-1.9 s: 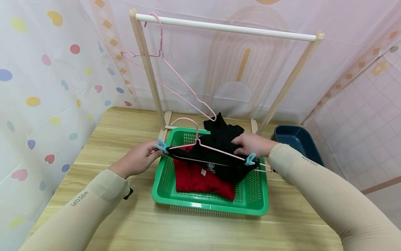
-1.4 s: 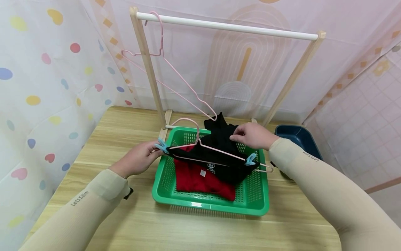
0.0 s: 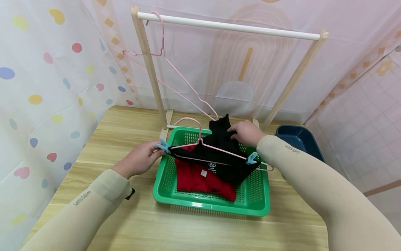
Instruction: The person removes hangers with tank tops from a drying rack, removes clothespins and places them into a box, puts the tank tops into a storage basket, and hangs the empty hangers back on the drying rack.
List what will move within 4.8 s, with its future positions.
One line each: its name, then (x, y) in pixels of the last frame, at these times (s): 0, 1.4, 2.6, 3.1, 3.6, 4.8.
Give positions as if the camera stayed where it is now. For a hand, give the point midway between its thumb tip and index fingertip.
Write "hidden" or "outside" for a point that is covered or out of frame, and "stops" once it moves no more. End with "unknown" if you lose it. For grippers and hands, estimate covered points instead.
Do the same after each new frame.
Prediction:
right hand: (220, 134) (223, 139) (222, 147) (221, 148) (222, 134) (220, 135)

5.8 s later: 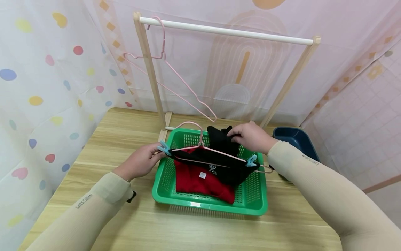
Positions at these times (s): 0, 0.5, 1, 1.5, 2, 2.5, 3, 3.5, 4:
light blue clothespin: hidden (253, 165) (252, 165) (253, 164) (253, 163) (253, 160) (253, 157) (253, 155) (254, 150)

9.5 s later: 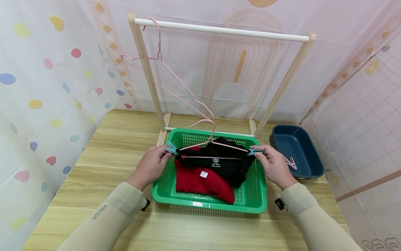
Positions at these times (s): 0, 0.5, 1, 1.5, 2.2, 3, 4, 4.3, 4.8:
light blue clothespin: (254, 152) (255, 151) (255, 152) (255, 151) (257, 150) (267, 146) (294, 149) (299, 152) (301, 160)
right hand: (243, 151) (243, 151) (244, 151) (246, 149) (249, 148) (258, 143) (285, 145) (288, 150) (292, 160)

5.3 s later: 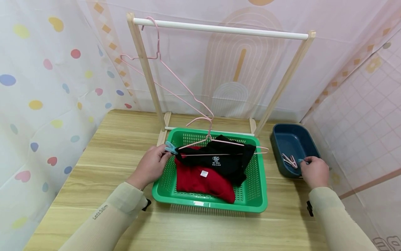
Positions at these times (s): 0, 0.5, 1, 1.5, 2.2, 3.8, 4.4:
right hand: (293, 161) (293, 161) (292, 162) (290, 162) (290, 163) (290, 162) (284, 152)

